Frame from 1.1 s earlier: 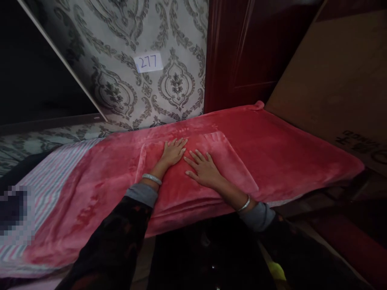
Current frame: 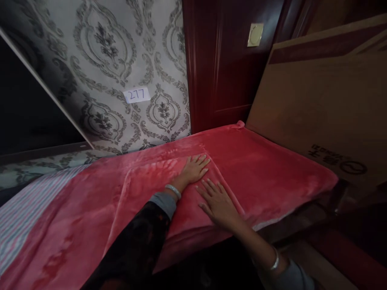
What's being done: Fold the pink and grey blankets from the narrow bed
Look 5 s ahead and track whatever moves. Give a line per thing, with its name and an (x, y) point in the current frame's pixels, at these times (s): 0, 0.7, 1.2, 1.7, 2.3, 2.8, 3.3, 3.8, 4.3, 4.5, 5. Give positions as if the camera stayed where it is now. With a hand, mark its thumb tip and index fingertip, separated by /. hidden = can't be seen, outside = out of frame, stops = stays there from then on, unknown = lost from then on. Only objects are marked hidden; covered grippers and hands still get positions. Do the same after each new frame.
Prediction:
left hand: (207, 170)/(211, 161) (206, 172)/(209, 162) (166, 178)/(169, 167) (168, 180)/(170, 168) (151, 181)/(152, 170) (151, 181)/(153, 170) (172, 175)/(173, 164) (187, 181)/(188, 169) (186, 179)/(187, 167) (186, 178)/(187, 167) (197, 223)/(200, 202)
right hand: (198, 204)/(195, 189) (206, 210)/(201, 197) (160, 228)/(154, 210) (165, 232)/(158, 216) (129, 255)/(123, 233) (131, 264)/(123, 240) (180, 217)/(174, 202) (190, 214)/(186, 199) (208, 205)/(203, 188) (210, 206)/(206, 192) (217, 212)/(212, 196)

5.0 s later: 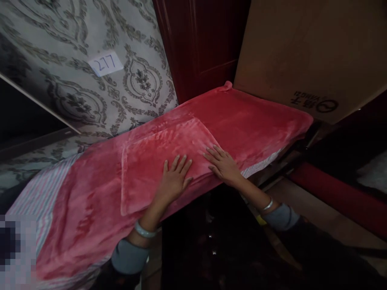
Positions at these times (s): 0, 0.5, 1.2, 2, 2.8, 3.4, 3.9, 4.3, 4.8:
left hand: (191, 177)/(192, 161) (169, 196)/(170, 178) (128, 203)/(132, 189) (123, 141)/(120, 141) (159, 149)/(157, 142) (139, 152)/(139, 151) (155, 146)/(160, 139) (163, 149)/(166, 141) (169, 141)/(172, 135)
right hand: (207, 166)/(202, 155) (218, 171)/(213, 156) (225, 156)/(214, 148) (191, 114)/(190, 114) (172, 142)/(169, 136) (189, 131)/(187, 129) (167, 150)/(162, 146) (171, 179)/(162, 172) (193, 181)/(180, 169)

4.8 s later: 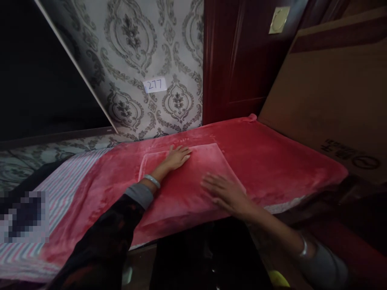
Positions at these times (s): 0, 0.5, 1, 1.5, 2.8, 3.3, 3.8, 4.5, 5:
left hand: (190, 156)/(193, 151) (209, 156)/(213, 151) (210, 157)/(213, 150) (169, 160)/(173, 155) (160, 167)/(164, 160) (159, 166)/(163, 159) (172, 166)/(173, 157) (148, 163)/(147, 159) (161, 158)/(158, 155)
right hand: (209, 202)/(198, 186) (210, 197)/(202, 182) (223, 214)/(215, 196) (161, 203)/(154, 189) (146, 229)/(136, 216) (146, 242)/(133, 232) (187, 197)/(180, 182) (213, 161)/(214, 151) (199, 149)/(201, 144)

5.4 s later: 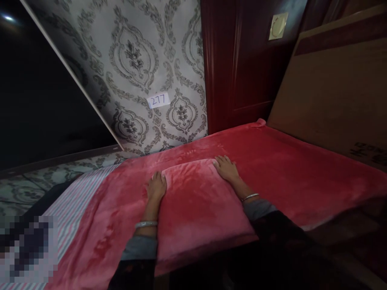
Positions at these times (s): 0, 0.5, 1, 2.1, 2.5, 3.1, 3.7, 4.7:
small folded pink blanket: (200, 203) (200, 203) (200, 203) (198, 198) (197, 193) (193, 196) stops
left hand: (163, 176)/(162, 172) (163, 173)/(160, 169) (187, 177)/(188, 168) unknown
right hand: (214, 162)/(215, 159) (212, 160)/(212, 154) (193, 176)/(189, 168) (221, 161)/(226, 157) (219, 145)/(221, 146) (251, 198)/(245, 193) (195, 160)/(194, 150) (214, 161)/(214, 157)

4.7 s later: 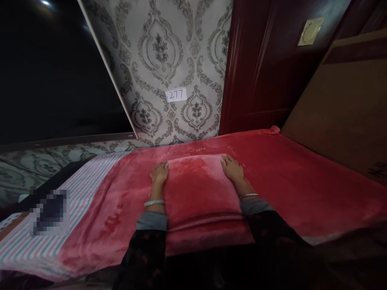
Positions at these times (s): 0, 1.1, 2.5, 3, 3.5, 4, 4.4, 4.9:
left hand: (166, 165)/(166, 163) (200, 198)/(198, 184) (191, 170)/(191, 162) (174, 165)/(172, 163) (162, 163)/(160, 167) unknown
right hand: (223, 161)/(222, 157) (206, 195)/(204, 182) (196, 170)/(193, 163) (213, 164)/(213, 159) (221, 164)/(224, 157) stops

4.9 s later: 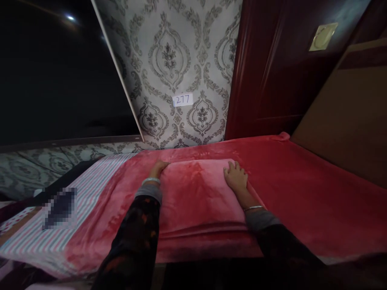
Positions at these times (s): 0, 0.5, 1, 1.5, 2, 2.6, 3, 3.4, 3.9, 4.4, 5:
small folded pink blanket: (201, 195) (201, 195) (201, 195) (201, 195) (201, 195) (201, 195) (204, 193) (206, 172) (204, 198) stops
right hand: (226, 168)/(229, 162) (226, 169)/(229, 162) (226, 168)/(230, 162) (210, 194)/(208, 180) (234, 204)/(233, 190) (254, 224)/(250, 201) (260, 223)/(251, 200) (276, 177)/(269, 168) (244, 147)/(243, 143) (206, 175)/(204, 166) (233, 174)/(232, 167)

